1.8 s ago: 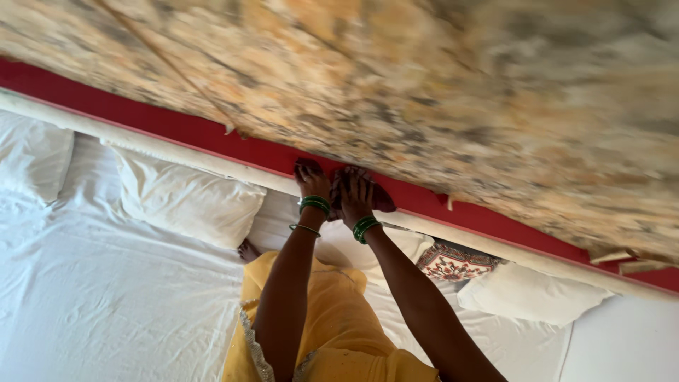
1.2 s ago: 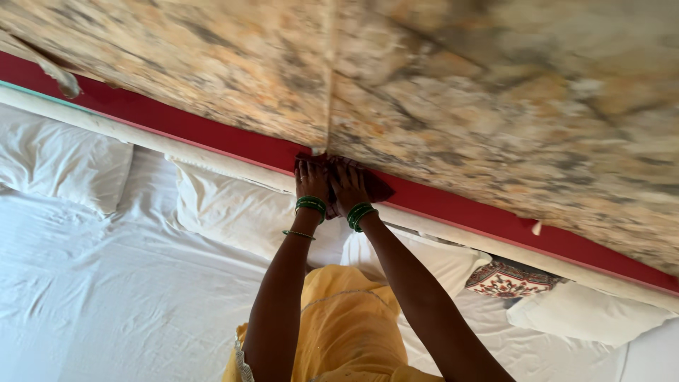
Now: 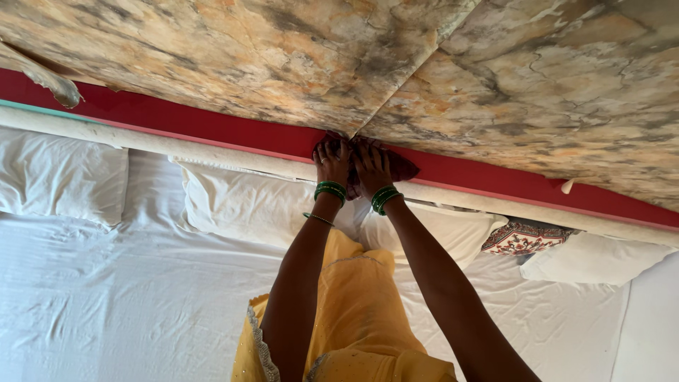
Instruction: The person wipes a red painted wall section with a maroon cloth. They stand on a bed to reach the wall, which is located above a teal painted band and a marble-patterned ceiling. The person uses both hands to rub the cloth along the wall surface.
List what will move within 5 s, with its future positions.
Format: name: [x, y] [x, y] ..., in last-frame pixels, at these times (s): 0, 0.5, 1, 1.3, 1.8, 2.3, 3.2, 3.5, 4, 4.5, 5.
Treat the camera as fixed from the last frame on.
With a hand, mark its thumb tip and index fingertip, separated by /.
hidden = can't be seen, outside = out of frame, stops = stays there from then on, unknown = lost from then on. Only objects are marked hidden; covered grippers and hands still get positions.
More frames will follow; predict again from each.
maroon cloth: [361, 164] [364, 165] [361, 163] [360, 162] [327, 159] [284, 150] [274, 149] [257, 147] [258, 147] [215, 141] [158, 124]
left hand: [345, 156]/[341, 138] [349, 154]/[345, 137] [343, 156]/[342, 136] [344, 153]/[343, 135] [321, 154]/[310, 135] [263, 137]/[256, 121] [259, 146]/[252, 127] [237, 144]/[229, 123] [237, 138]/[227, 120] [189, 124]/[176, 106] [146, 113]/[132, 96]
right hand: [360, 176]/[354, 152] [355, 180]/[356, 157] [358, 179]/[351, 156] [354, 180]/[350, 157] [321, 173]/[321, 152] [295, 166]/[280, 139] [264, 147]/[269, 129] [249, 145]/[254, 125] [247, 151]/[253, 128] [210, 151]/[216, 120] [148, 142]/[139, 109]

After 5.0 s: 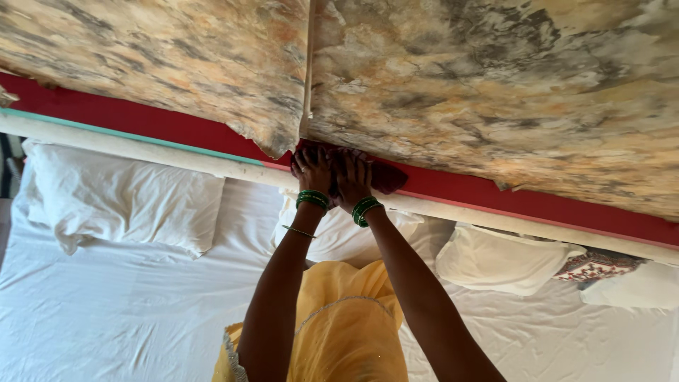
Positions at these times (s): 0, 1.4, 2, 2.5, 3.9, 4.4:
maroon cloth: [345, 172] [416, 189] [356, 175] [340, 172] [433, 189] [445, 195]
left hand: [331, 161]/[318, 145] [402, 187]/[398, 169] [343, 167]/[330, 152] [324, 165]/[319, 148] [421, 187]/[410, 170] [426, 195]/[433, 176]
right hand: [335, 189]/[334, 159] [411, 204]/[410, 178] [349, 189]/[349, 164] [330, 187]/[329, 158] [430, 206]/[428, 182] [437, 204]/[446, 182]

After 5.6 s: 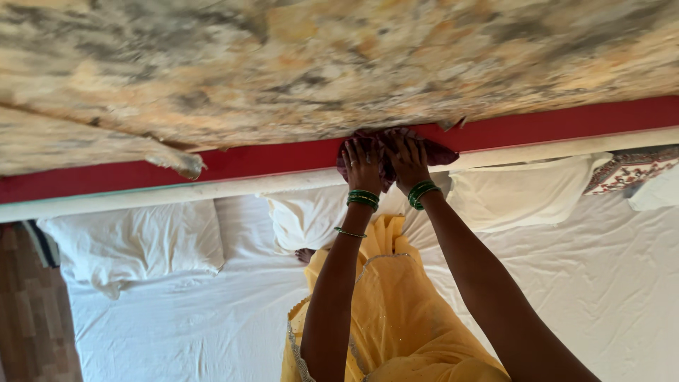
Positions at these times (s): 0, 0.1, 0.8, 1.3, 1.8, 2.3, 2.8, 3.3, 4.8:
maroon cloth: [392, 156] [402, 156] [369, 164] [350, 168] [366, 165] [382, 155] [384, 156] [391, 155] [461, 142]
left hand: [379, 164]/[372, 140] [389, 166]/[384, 144] [353, 174]/[353, 151] [324, 183]/[319, 156] [344, 176]/[348, 157] [370, 161]/[381, 144] [368, 161]/[378, 139] [366, 159]/[379, 140] [442, 149]/[456, 132]
right hand: [396, 167]/[385, 146] [404, 170]/[399, 143] [353, 165]/[362, 141] [346, 176]/[345, 150] [375, 166]/[403, 155] [395, 158]/[396, 149] [386, 156]/[400, 156] [406, 151]/[420, 150] [464, 152]/[466, 144]

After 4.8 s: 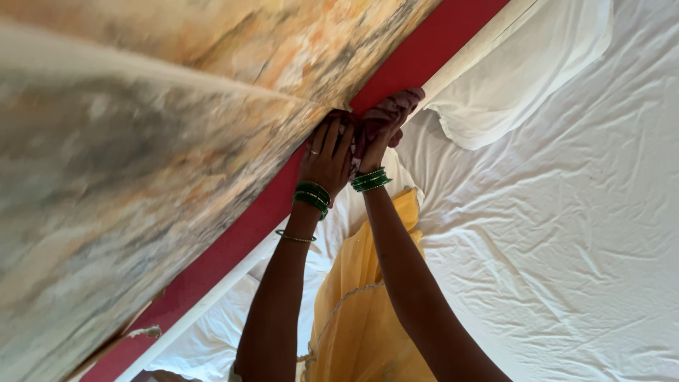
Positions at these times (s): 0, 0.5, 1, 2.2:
maroon cloth: [371, 123] [364, 145] [355, 153] [380, 112]
right hand: [387, 126]/[388, 107] [363, 154]/[358, 140] [354, 153]/[350, 141] [409, 87]/[409, 86]

